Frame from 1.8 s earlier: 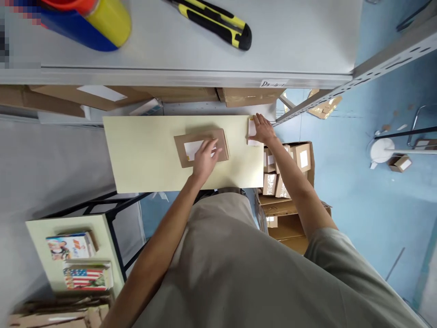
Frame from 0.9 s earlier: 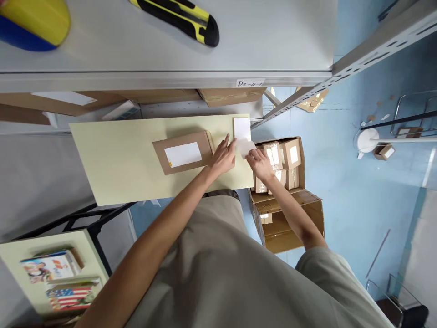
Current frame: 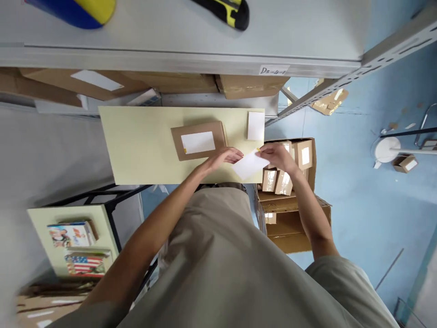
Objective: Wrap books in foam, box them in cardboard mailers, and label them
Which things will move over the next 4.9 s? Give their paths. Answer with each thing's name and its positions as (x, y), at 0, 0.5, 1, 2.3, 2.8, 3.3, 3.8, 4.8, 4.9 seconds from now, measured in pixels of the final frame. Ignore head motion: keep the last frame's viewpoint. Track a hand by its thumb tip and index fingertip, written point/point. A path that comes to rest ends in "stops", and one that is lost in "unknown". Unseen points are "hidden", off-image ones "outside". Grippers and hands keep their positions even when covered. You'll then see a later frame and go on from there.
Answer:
white adhesive label with yellow corner: (251, 164) (235, 163) (233, 165) (216, 166) (202, 170) (145, 161) (107, 175) (98, 178) (97, 177)
translucent label backing paper: hidden hidden hidden hidden hidden (144, 168) (105, 178) (97, 180) (97, 178)
left hand: (239, 152)/(242, 156) (214, 167)/(215, 169) (213, 169)/(213, 170) (222, 173)/(220, 175) (204, 174)/(202, 175) (139, 167)/(140, 168) (92, 183)/(111, 168) (79, 188)/(109, 173) (81, 187)/(108, 171)
right hand: (253, 157)/(255, 157) (241, 150)/(247, 148) (237, 151)/(244, 149) (216, 171)/(220, 172) (200, 171)/(206, 173) (142, 173)/(157, 175) (94, 182)/(118, 182) (78, 183)/(104, 183) (74, 183)/(103, 183)

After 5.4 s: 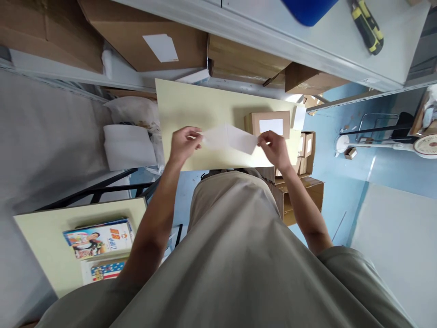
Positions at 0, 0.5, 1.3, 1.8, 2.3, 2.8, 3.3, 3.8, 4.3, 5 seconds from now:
white adhesive label with yellow corner: (242, 140) (263, 136) (285, 126) (293, 130) (284, 137) (277, 143) (272, 146) (268, 147) (270, 127) (267, 126)
translucent label backing paper: (214, 138) (102, 105) hidden hidden hidden hidden hidden hidden hidden hidden
left hand: (204, 135)/(199, 132) (131, 91)/(121, 102) (282, 143)/(278, 140) (289, 136)/(277, 139) (284, 142)/(270, 145) (277, 147)/(263, 150) (273, 150)/(260, 153) (260, 146)/(250, 149) (259, 126)/(256, 128) (254, 126)/(255, 128)
right hand: (257, 138)/(259, 141) (272, 134)/(271, 140) (293, 135)/(285, 141) (306, 133)/(298, 135) (296, 132)/(291, 135) (290, 138)/(285, 141) (282, 141)/(277, 145) (284, 146)/(282, 149) (283, 123)/(279, 128) (280, 123)/(278, 129)

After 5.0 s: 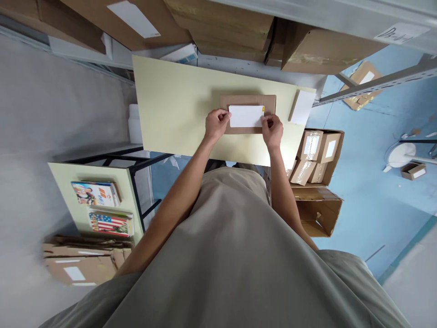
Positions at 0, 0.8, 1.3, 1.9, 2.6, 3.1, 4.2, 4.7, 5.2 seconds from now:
small brown cardboard mailer box: (249, 114) (249, 114) (249, 114) (249, 114) (249, 114) (249, 114) (246, 113) (246, 114) (212, 113)
left hand: (230, 114)/(229, 116) (229, 113)/(229, 117) (228, 114)/(229, 118) (230, 112)/(229, 117) (229, 114)/(229, 117) (229, 114)/(229, 117) (229, 117)/(223, 111) (232, 122)/(224, 113) outside
right hand: (262, 113)/(262, 120) (263, 113)/(262, 120) (263, 114)/(262, 120) (263, 114)/(261, 119) (264, 114)/(262, 117) (247, 128)/(243, 121) (233, 121)/(230, 107) (234, 121)/(239, 106) outside

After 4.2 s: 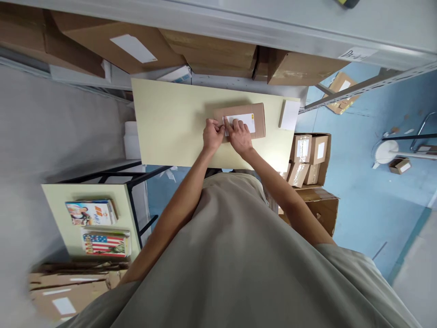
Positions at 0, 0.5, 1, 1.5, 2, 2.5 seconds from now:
small brown cardboard mailer box: (240, 123) (240, 123) (210, 125) (210, 125) (210, 125) (223, 134)
white adhesive label with yellow corner: (240, 124) (240, 124) (234, 125) (234, 125) (234, 125) (226, 132)
left hand: (224, 127)/(218, 122) (227, 131)/(219, 124) (114, 34)/outside outside (207, 150)/(208, 132) (207, 144)/(208, 135)
right hand: (228, 130)/(225, 118) (229, 130)/(232, 117) (116, 28)/outside outside (257, 125)/(263, 125) (249, 145)/(246, 143)

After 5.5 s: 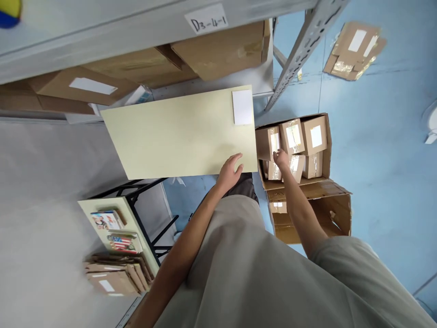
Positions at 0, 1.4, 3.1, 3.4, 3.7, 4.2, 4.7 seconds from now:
book with American flag cover: (122, 242) (122, 242) (116, 241) (127, 241) (129, 240) (129, 233) (125, 239)
yellow cartoon book with blue spine: hidden hidden (110, 263) (110, 263) (110, 263) (110, 258) (80, 289)
left hand: (241, 165)/(244, 155) (120, 262)/(112, 258) unknown
right hand: (274, 152)/(277, 150) (84, 270)/(96, 254) (114, 244)/(119, 237) (129, 239)/(129, 238) (130, 239)/(133, 236) (130, 234)/(130, 231) (125, 239)/(127, 237)

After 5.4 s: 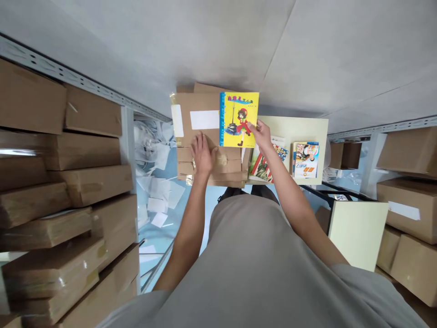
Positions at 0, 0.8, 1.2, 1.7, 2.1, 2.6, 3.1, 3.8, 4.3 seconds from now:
yellow cartoon book with blue spine: (239, 119) (242, 127) (327, 193) (409, 278) (430, 297) outside outside outside outside
left hand: (216, 146)/(206, 132) (228, 147)/(220, 136) (308, 186)/(299, 182) (379, 252)/(362, 239) (403, 273)/(383, 258) (410, 280)/(392, 264) (429, 280)/(416, 258) (434, 286)/(417, 271) (436, 281)/(416, 260)

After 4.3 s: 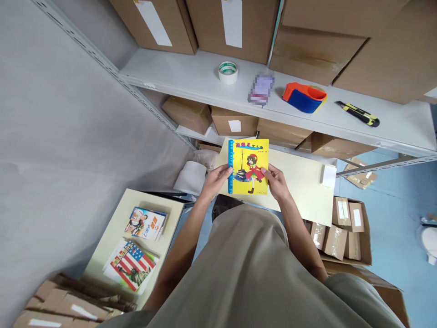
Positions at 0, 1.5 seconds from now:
left hand: (236, 170)/(233, 166) (240, 180)/(234, 173)
right hand: (261, 168)/(256, 165) (258, 179)/(256, 174)

